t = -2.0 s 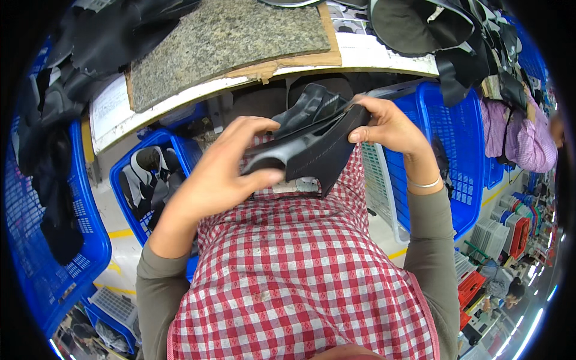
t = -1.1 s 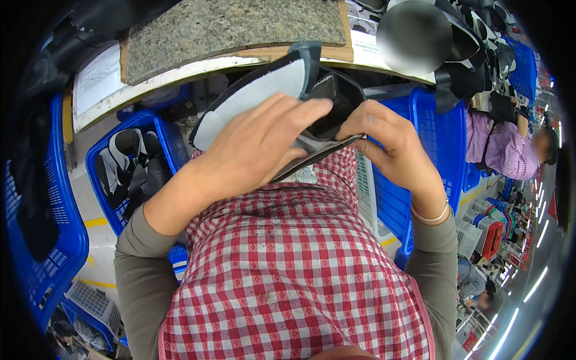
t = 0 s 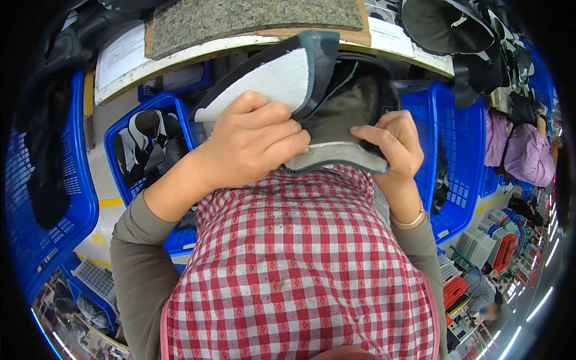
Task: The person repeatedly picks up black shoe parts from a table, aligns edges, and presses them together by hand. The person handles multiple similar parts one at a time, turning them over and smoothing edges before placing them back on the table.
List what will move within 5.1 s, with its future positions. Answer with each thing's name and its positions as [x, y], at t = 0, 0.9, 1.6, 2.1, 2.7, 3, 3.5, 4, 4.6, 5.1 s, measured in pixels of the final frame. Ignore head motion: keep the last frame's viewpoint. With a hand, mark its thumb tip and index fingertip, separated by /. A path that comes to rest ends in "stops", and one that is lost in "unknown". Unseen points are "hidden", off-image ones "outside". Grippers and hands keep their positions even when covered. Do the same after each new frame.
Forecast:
black leather shoe upper: [311, 103] [309, 101] [318, 111] [307, 123] [306, 126] [317, 124] [321, 113] [300, 115] stops
left hand: [294, 149]/[298, 136] [336, 77]/[340, 58] [303, 96]/[299, 99] [312, 104]/[298, 104] [283, 109]/[276, 112] [296, 129]/[302, 108] [281, 123]/[291, 108] [282, 101]/[289, 90] [304, 95]/[307, 92] [300, 94]/[305, 91]
right hand: [356, 150]/[360, 130] [329, 114]/[330, 112] [300, 141]/[305, 140] [300, 144]/[303, 142] [290, 154]/[294, 152] [298, 150]/[301, 147] [308, 116]/[305, 107] [311, 116]/[310, 100] [320, 117]/[325, 105] [318, 113]/[328, 103]

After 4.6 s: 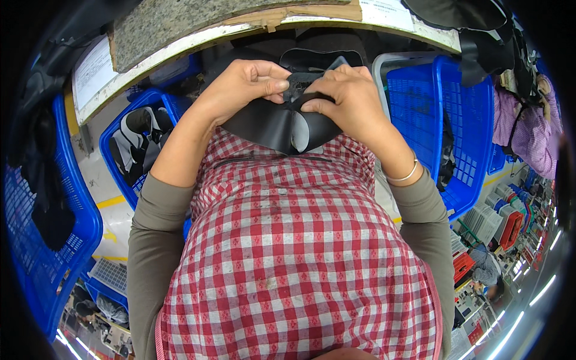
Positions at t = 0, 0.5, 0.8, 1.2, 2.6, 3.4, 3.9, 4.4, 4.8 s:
black leather shoe upper: [288, 108] [284, 108] [286, 107] [287, 106] [277, 114] [276, 113] [283, 114] [284, 114] [288, 116]
left hand: [286, 84]/[291, 79] [283, 82]/[289, 78] [285, 86]/[291, 81] [284, 90]/[291, 82] [276, 99]/[272, 104] [283, 120]/[286, 102] [290, 119]/[298, 86] [285, 122]/[299, 89] [296, 111]/[298, 100]
right hand: [307, 107]/[313, 93] [304, 104]/[313, 93] [307, 91]/[317, 81] [303, 94]/[314, 83] [299, 112]/[308, 86] [299, 106]/[310, 83] [321, 97]/[336, 88] [322, 103]/[335, 80] [317, 99]/[331, 98]

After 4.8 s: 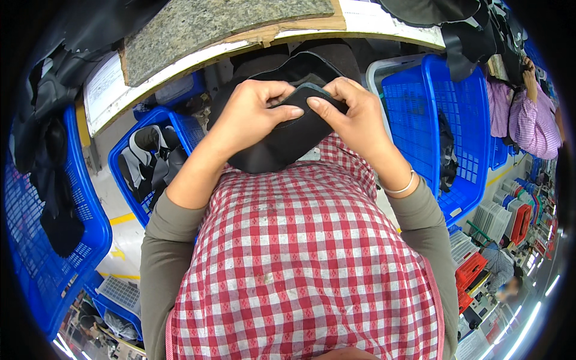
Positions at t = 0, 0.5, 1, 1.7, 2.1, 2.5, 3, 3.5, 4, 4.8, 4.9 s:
black leather shoe upper: [286, 121] [285, 117] [285, 115] [294, 118] [302, 117] [302, 115] [301, 115] [269, 112] hidden hidden hidden
left hand: [294, 117]/[295, 107] [287, 127]/[287, 118] [293, 121]/[290, 114] [283, 108]/[284, 97] [326, 70]/[319, 78] [314, 75]/[312, 82] [294, 115]/[290, 108] [274, 117]/[271, 106] [257, 24]/outside unknown
right hand: [311, 104]/[324, 101] [316, 101]/[323, 103] [320, 102]/[324, 101] [321, 104]/[326, 92] [310, 108]/[325, 95] [305, 104]/[323, 91] [320, 90]/[323, 92] [329, 102]/[331, 93] [258, 7]/[255, 1] [254, 71]/[250, 70] [256, 77]/[251, 74]

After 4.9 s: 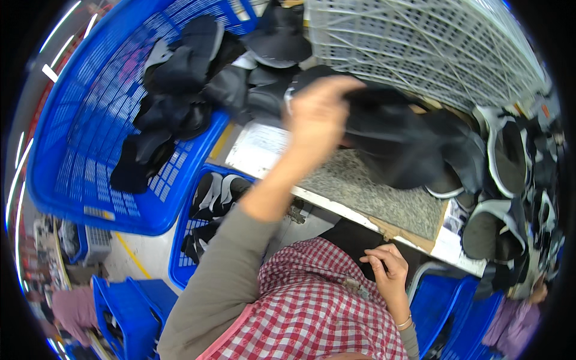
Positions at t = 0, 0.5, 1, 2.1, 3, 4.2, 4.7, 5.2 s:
black leather shoe upper: [396, 144] [219, 34] [235, 43] stops
black shoe upper with gray lining: [493, 232] [493, 232] [486, 232] [411, 216] [427, 226] [416, 244] [415, 250] [447, 263]
left hand: [335, 102]/[348, 83] [206, 64]/[206, 48] [215, 92]/[218, 83] [368, 214]/[379, 202] [387, 230]/[404, 229] [380, 250]/[391, 248] [377, 261]/[391, 259] [460, 250]/[476, 253]
right hand: [371, 254]/[370, 250] [398, 251]/[399, 244] [524, 220]/[512, 216] [415, 251]/[424, 246] [463, 238]/[461, 232] [415, 263]/[419, 254] [413, 270]/[416, 264] [456, 250]/[460, 246]

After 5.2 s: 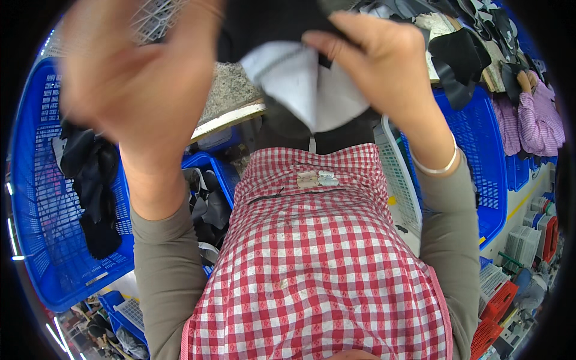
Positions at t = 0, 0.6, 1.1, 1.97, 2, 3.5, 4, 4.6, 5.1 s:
black shoe upper with gray lining: [292, 58] [284, 78] [283, 55] [297, 60] [298, 59] [308, 104] [309, 137] [322, 141] [318, 142]
left hand: [247, 29]/[245, 8] [305, 120]/[315, 105] [300, 156]/[299, 130] [293, 102]/[299, 92] [292, 108]/[297, 99] [196, 90]/[212, 94] [290, 160]/[293, 150] [314, 160]/[316, 157] [310, 155]/[315, 150]
right hand: [320, 47]/[322, 40] [327, 88]/[317, 83] [314, 51]/[312, 60] [324, 65]/[319, 68] [324, 64]/[318, 67] [333, 132]/[336, 129] [331, 159]/[332, 156] [326, 162]/[330, 158] [325, 157]/[334, 159]

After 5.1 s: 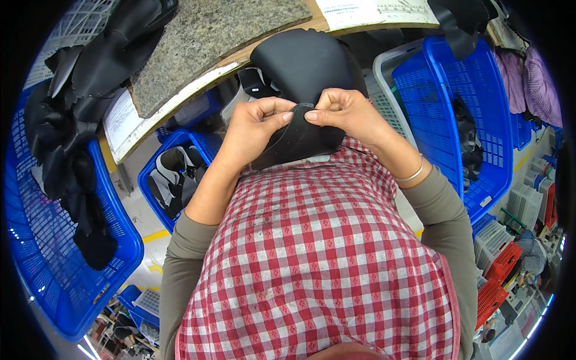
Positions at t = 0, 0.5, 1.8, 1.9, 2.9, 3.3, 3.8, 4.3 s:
black shoe upper with gray lining: [297, 99] [295, 99] [299, 103] [300, 103] [283, 111] [329, 120] [282, 108] [283, 120]
left hand: [289, 116]/[294, 109] [292, 119]/[296, 113] [296, 123]/[292, 118] [295, 122]/[293, 118] [269, 114]/[260, 115] [290, 117]/[297, 104] [263, 93]/[270, 85] [257, 104]/[274, 99]
right hand: [307, 117]/[319, 118] [303, 118]/[313, 119] [342, 104]/[349, 98] [324, 115]/[326, 107] [275, 125]/[278, 108] [356, 127]/[365, 126] [302, 110]/[309, 107] [294, 127]/[296, 119]

